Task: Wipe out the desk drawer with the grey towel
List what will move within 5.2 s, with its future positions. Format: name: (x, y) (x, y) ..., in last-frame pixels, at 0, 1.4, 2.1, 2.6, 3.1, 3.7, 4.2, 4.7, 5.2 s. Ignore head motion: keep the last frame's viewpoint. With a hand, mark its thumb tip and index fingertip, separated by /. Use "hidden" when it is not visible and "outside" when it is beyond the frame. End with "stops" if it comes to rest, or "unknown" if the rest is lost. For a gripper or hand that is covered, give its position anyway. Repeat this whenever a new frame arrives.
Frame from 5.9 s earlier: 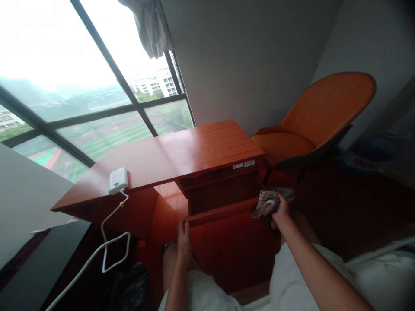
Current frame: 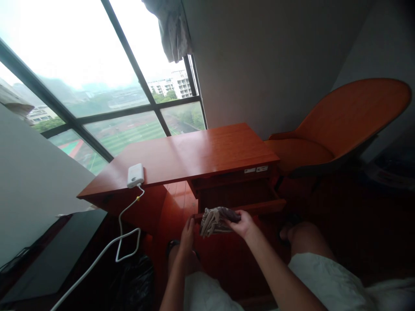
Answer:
grey patterned towel: (217, 220) (256, 237) (255, 235) (258, 241) (253, 242) (244, 234) (247, 233) (246, 215) (221, 139)
red-brown wooden desk drawer: (237, 203) (231, 184) stops
left hand: (193, 217)/(196, 216) (201, 196)/(199, 194) (244, 227)/(240, 219) (257, 248)/(249, 226) (248, 234)/(252, 232) (237, 231)/(241, 229) (236, 234)/(233, 229) (242, 213)/(237, 205) (225, 156)/(233, 146)
right hand: (234, 204)/(229, 204) (265, 233)/(266, 231) (263, 233)/(261, 234) (258, 234)/(257, 227) (255, 236)/(251, 232) (266, 229)/(262, 231) (265, 231)/(263, 232) (262, 246)/(259, 248) (260, 257)/(253, 256)

